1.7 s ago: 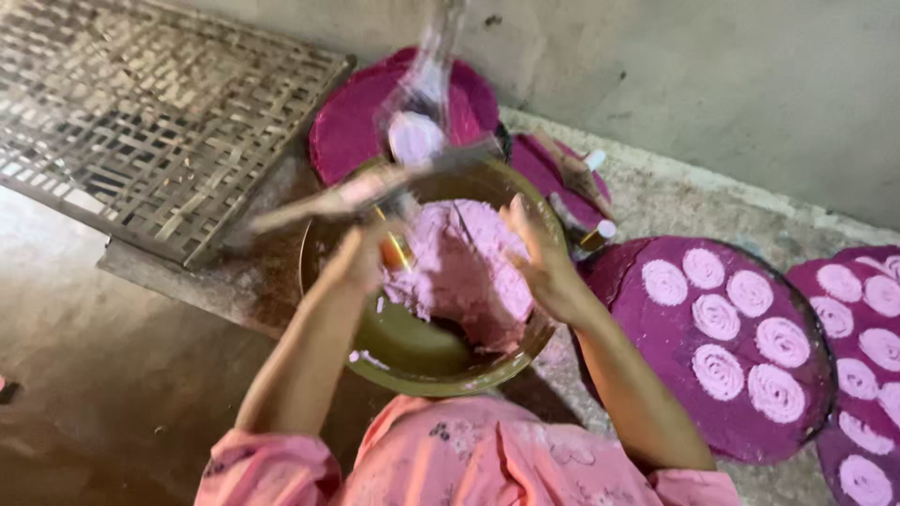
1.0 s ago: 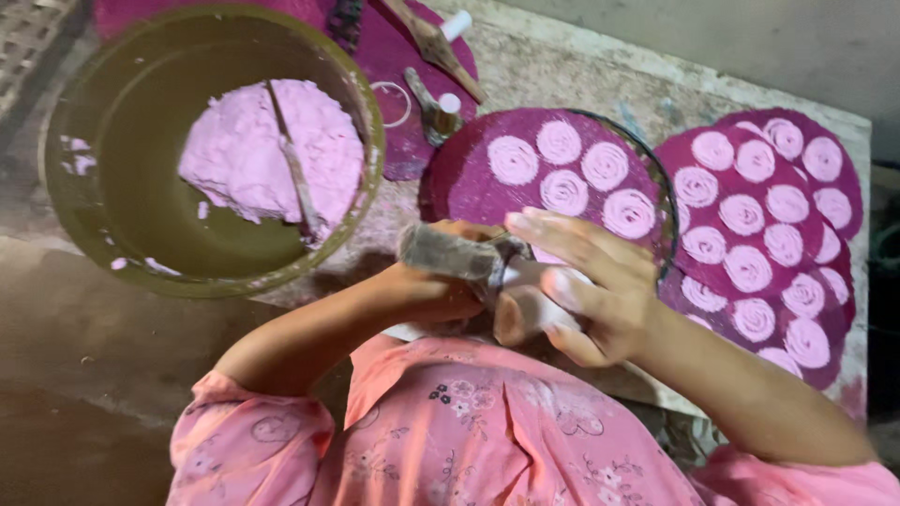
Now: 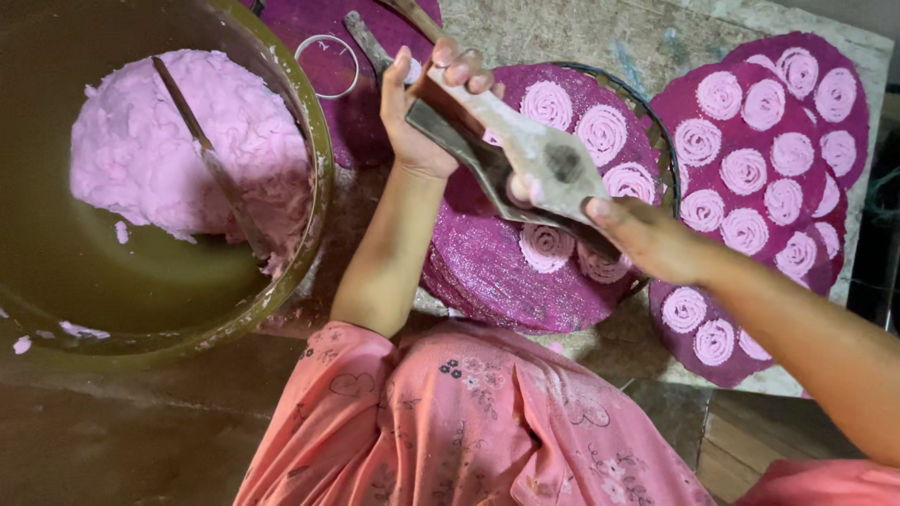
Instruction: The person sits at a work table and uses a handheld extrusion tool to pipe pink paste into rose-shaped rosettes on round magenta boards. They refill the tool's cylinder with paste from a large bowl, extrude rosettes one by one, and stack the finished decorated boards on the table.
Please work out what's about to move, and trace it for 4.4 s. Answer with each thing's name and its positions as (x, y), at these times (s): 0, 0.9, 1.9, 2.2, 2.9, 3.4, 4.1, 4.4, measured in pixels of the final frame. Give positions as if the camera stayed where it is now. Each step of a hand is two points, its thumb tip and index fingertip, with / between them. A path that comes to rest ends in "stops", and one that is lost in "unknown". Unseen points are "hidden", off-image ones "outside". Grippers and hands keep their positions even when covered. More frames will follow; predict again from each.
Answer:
wooden extrusion press with brass cylinder: (534, 171) (546, 146) (567, 173) (533, 129) (521, 114) (630, 161) (570, 229) (542, 224)
round tray with stacked magenta boards: (546, 197) (546, 197) (546, 197) (546, 197) (546, 197) (527, 199) (544, 199) (544, 199)
left hand: (399, 48)/(436, 62) (393, 15)/(444, 29) (430, 60)/(471, 69) outside/(445, 0) (452, 163)/(445, 128) (445, 228)/(446, 215) (431, 173)/(483, 137) (392, 136)/(441, 159)
right hand: (598, 204)/(589, 235) (618, 184)/(602, 229) (639, 201)/(629, 257) (597, 172)/(587, 196) (584, 156)/(559, 182) (695, 225)/(616, 185) (642, 253)/(593, 278) (603, 236)/(605, 277)

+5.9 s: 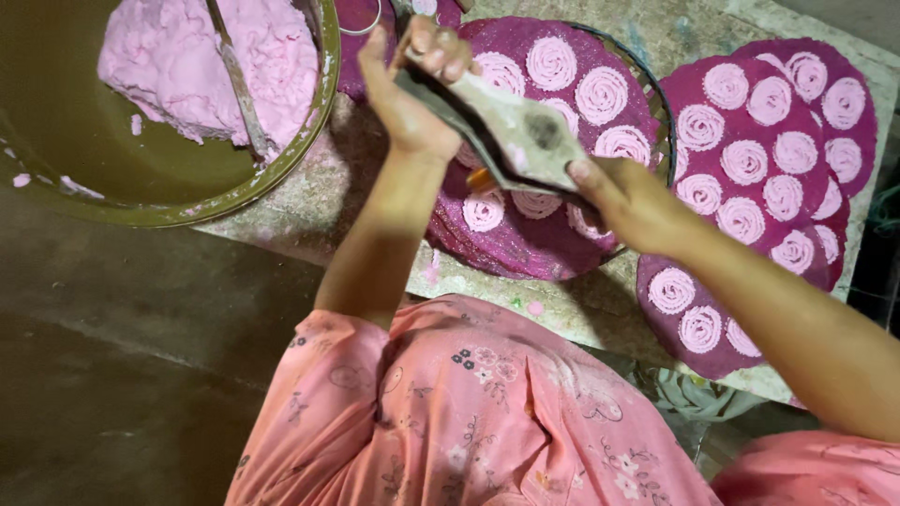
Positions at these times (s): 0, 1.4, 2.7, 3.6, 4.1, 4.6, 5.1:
wooden extrusion press with brass cylinder: (520, 143) (573, 185) (447, 223) (310, 204) (310, 206) (286, 213) outside
left hand: (373, 26)/(416, 55) (401, 58)/(481, 61) (486, 226)/(478, 162) (362, 190)/(313, 148) (361, 189)/(315, 152) (337, 188)/(291, 157) (69, 161)/(41, 139)
right hand: (575, 163)/(574, 195) (644, 215)/(628, 269) (553, 249)/(529, 237) (517, 269)/(513, 267) (515, 207)/(511, 198) (510, 176)/(504, 171) (387, 1)/outside

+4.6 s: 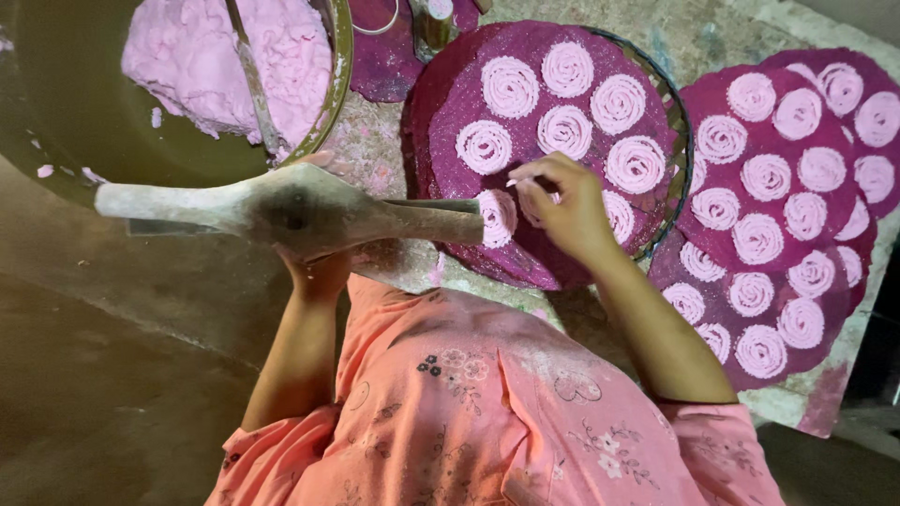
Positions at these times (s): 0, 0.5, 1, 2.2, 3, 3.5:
wooden extrusion press with brass cylinder: (292, 214) (14, 203) (4, 130) outside outside outside
left hand: (344, 190)/(300, 158) (89, 155)/(65, 133) (65, 112)/(38, 85) (244, 67)/outside (176, 21)/outside (190, 9)/outside
right hand: (520, 182)/(513, 177) (394, 14)/outside (303, 95)/(297, 77) (426, 107)/(430, 105) outside (634, 205)/(648, 191)

